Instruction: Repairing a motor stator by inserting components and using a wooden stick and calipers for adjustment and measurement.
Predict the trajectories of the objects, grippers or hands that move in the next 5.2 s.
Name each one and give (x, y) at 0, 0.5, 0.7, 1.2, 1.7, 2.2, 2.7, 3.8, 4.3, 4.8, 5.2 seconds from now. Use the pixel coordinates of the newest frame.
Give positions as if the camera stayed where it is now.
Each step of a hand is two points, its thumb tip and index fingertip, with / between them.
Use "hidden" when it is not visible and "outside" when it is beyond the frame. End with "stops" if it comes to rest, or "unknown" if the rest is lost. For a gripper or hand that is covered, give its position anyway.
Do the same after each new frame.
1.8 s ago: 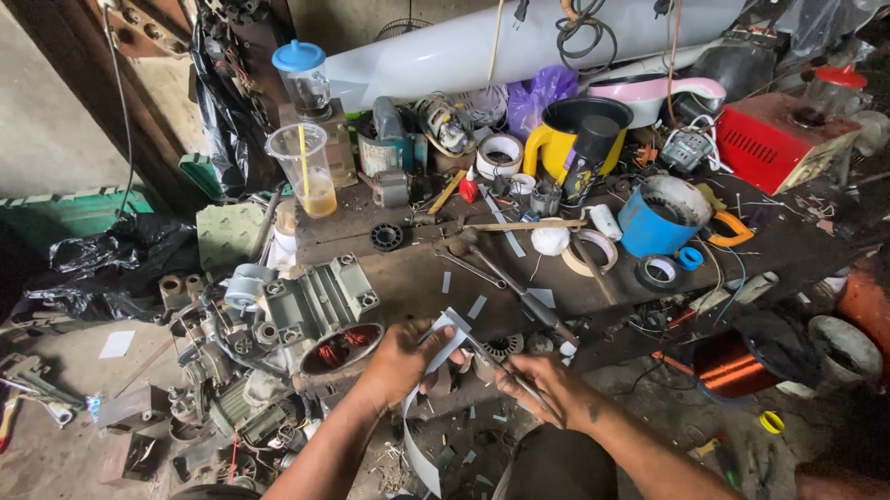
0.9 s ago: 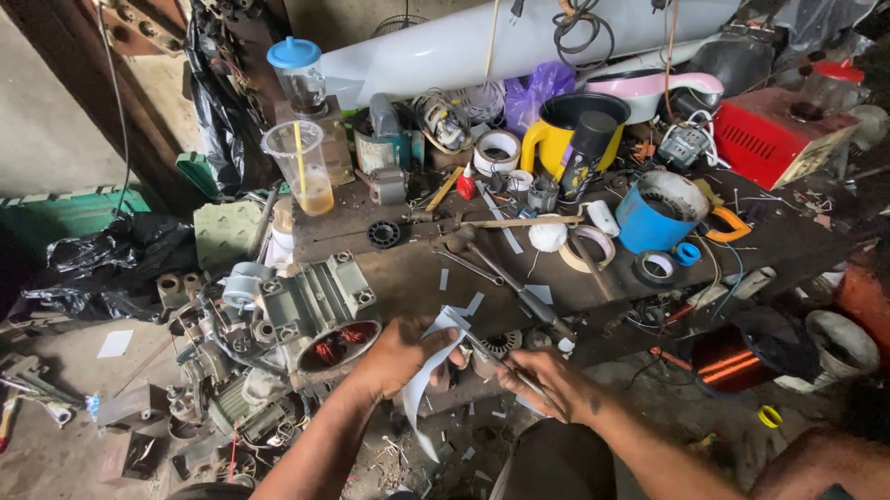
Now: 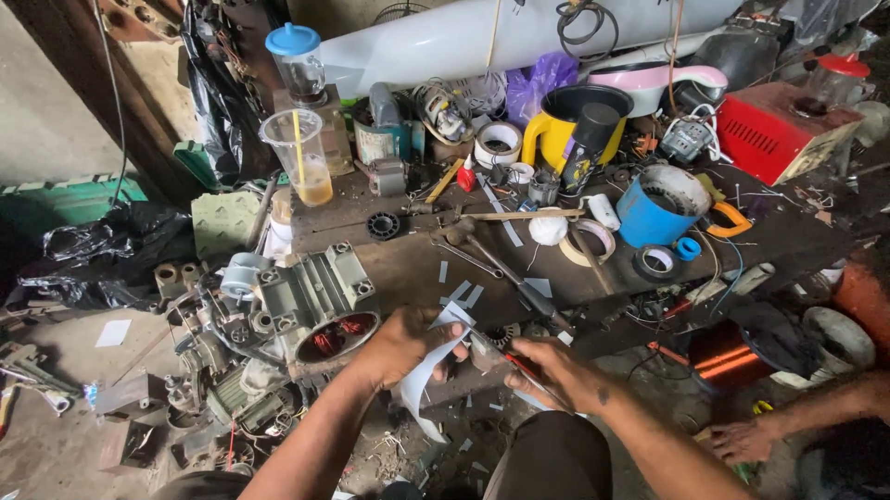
red-handled scissors: (510, 360) (499, 352) (535, 305) (551, 262) stops
long white insulation paper strip: (416, 378) (414, 380) (442, 368) (465, 196) (475, 212) stops
small folded white paper piece: hidden hidden hidden hidden hidden (387, 415) (392, 413) (351, 324) (345, 329) (346, 334) hidden
left hand: (462, 334)/(457, 325) (466, 335)/(466, 326) (479, 328)/(485, 336) (478, 287)/(486, 255) (396, 416)/(404, 407) (358, 433)/(385, 414) (382, 425)/(387, 408) (217, 264)/(272, 251) (257, 266)/(285, 266) (273, 263)/(296, 259) (287, 264)/(306, 256)
right hand: (517, 386)/(515, 346) (496, 367)/(500, 374) (534, 302)/(547, 314) (459, 342)/(463, 324) (411, 417)/(397, 400) (400, 424)/(387, 406) (396, 425)/(390, 408) (356, 329)/(357, 335) (351, 333)/(355, 342) (361, 344)/(356, 349) (356, 338)/(350, 339)

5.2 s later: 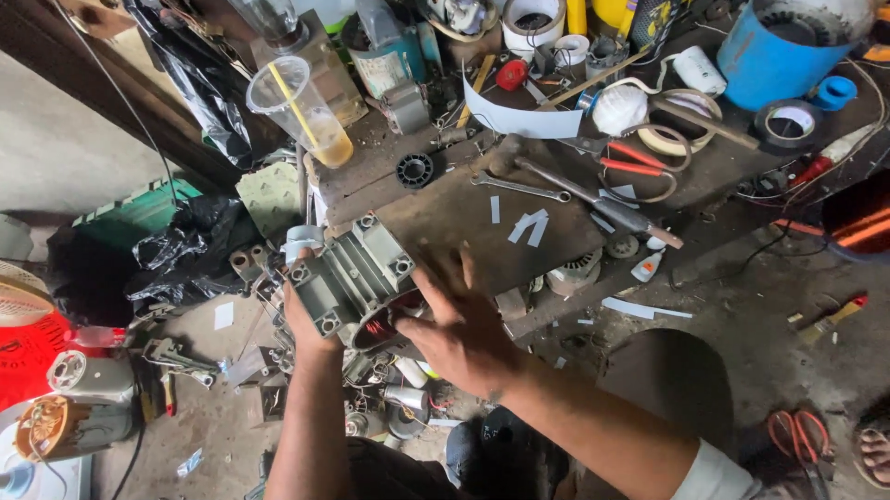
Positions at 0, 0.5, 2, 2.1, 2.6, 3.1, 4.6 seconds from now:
grey finned motor stator: (353, 281) (352, 284) (353, 284) (355, 282) (378, 310) (359, 301) (362, 289)
left hand: (310, 255)/(330, 237) (324, 261)/(340, 236) (316, 272)/(316, 242) (309, 258)/(316, 233) (396, 288)/(363, 252) (375, 368)/(354, 348) (375, 374)/(372, 359)
right hand: (405, 321)/(399, 325) (401, 305)/(413, 312) (415, 353)/(403, 336) (443, 360)/(425, 342) (428, 445)/(409, 427) (399, 355)/(390, 343) (410, 326)/(415, 325)

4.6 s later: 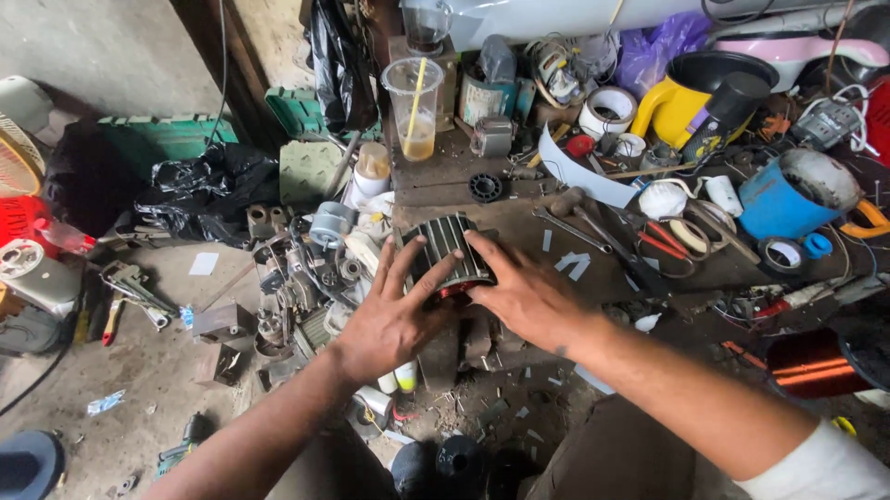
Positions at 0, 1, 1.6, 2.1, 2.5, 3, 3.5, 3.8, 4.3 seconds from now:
grey finned motor stator: (445, 256) (463, 237) (466, 230) (439, 228) (434, 228) (435, 228) (434, 230) (431, 227) (439, 261)
left hand: (446, 324)/(449, 311) (456, 292)/(446, 263) (466, 290)/(451, 264) (437, 281)/(425, 258) (435, 285)/(430, 250) (436, 285)/(439, 258) (432, 281)/(431, 257) (432, 282)/(429, 257) (386, 325)/(383, 323)
right hand: (480, 297)/(483, 299) (483, 271)/(469, 265) (460, 278)/(477, 265) (436, 279)/(459, 263) (431, 266)/(449, 259) (467, 251)/(460, 249) (444, 259)/(455, 249) (437, 269)/(453, 252) (481, 268)/(481, 224)

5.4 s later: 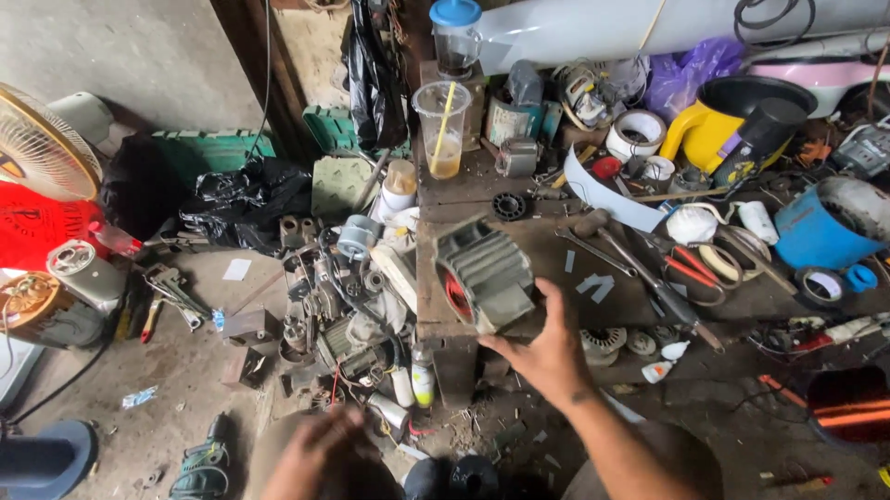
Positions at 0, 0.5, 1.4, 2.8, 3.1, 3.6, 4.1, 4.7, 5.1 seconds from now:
grey finned motor stator: (484, 275) (499, 295) (490, 288) (493, 256) (493, 256) (492, 247) (493, 251) (499, 268) (514, 287)
wooden mallet: (645, 272) (645, 272) (645, 272) (645, 272) (645, 272) (645, 272) (645, 272) (645, 272) (632, 255)
left hand: (361, 406)/(363, 403) (470, 288)/(473, 258) (494, 349)/(494, 333) (479, 306)/(495, 283) (479, 311)/(499, 283) (484, 298)/(491, 275) (488, 308)/(496, 285) (492, 326)/(514, 310) (523, 306)/(514, 285)
right hand: (485, 344)/(530, 279) (489, 387)/(479, 364) (501, 346)/(492, 336) (481, 314)/(492, 291) (497, 309)/(497, 284) (485, 299)/(500, 280) (502, 302)/(503, 283) (545, 301)/(544, 294) (645, 270)/(645, 258)

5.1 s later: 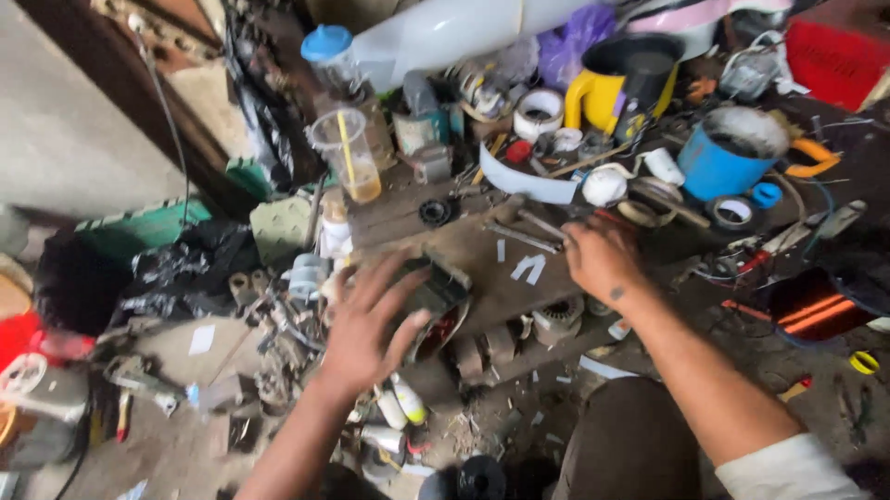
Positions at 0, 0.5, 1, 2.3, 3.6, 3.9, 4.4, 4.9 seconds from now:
grey finned motor stator: (421, 301) (449, 289) (464, 296) (471, 295) (461, 291) (461, 300) (468, 293) (460, 303)
wooden mallet: (553, 231) (514, 356) (494, 344) (472, 359) (501, 332) (501, 343) (483, 352) (507, 352)
left hand: (431, 319)/(424, 299) (479, 268)/(475, 247) (484, 265)/(487, 254) (481, 264)/(484, 249) (484, 264)/(487, 251) (481, 267)/(483, 252) (485, 262)/(482, 252) (500, 259)/(480, 254)
right hand: (567, 243)/(565, 231) (529, 371)/(527, 352) (515, 359)/(506, 338) (482, 395)/(471, 390) (516, 351)/(507, 338) (515, 360)/(506, 353) (490, 392)/(482, 384) (523, 367)/(517, 367)

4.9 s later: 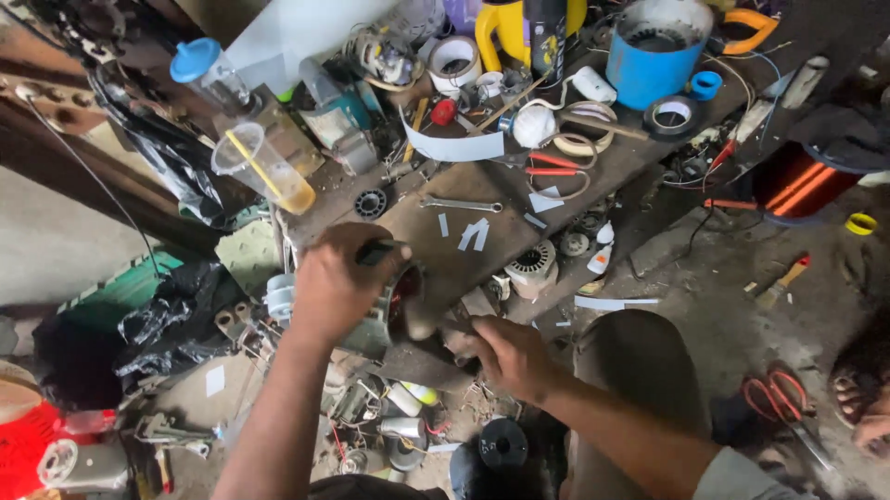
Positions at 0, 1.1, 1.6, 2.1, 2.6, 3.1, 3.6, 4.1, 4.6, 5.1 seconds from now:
grey finned motor stator: (375, 297) (368, 262) (362, 241) (358, 247) (362, 256) (360, 256) (367, 253) (375, 261) (370, 264) (366, 279)
wooden mallet: (453, 326) (473, 323) (456, 272) (436, 269) (412, 301) (424, 293) (440, 286) (442, 282) (439, 294) (483, 238)
left hand: (403, 241)/(386, 239) (336, 210)/(348, 198) (284, 177)/(317, 189) (287, 188)/(330, 214) (277, 218)/(320, 249) (277, 214)/(313, 251) (288, 205)/(322, 243) (296, 211)/(336, 221) (301, 213)/(341, 226) (282, 250)/(327, 232)
right hand: (472, 338)/(469, 338) (482, 332)/(483, 319) (465, 287)/(469, 278) (455, 287)/(462, 280) (432, 327)/(422, 344) (436, 324)/(437, 343) (461, 304)/(463, 294) (468, 298)/(469, 287) (445, 331)/(450, 322) (493, 268)/(497, 263)

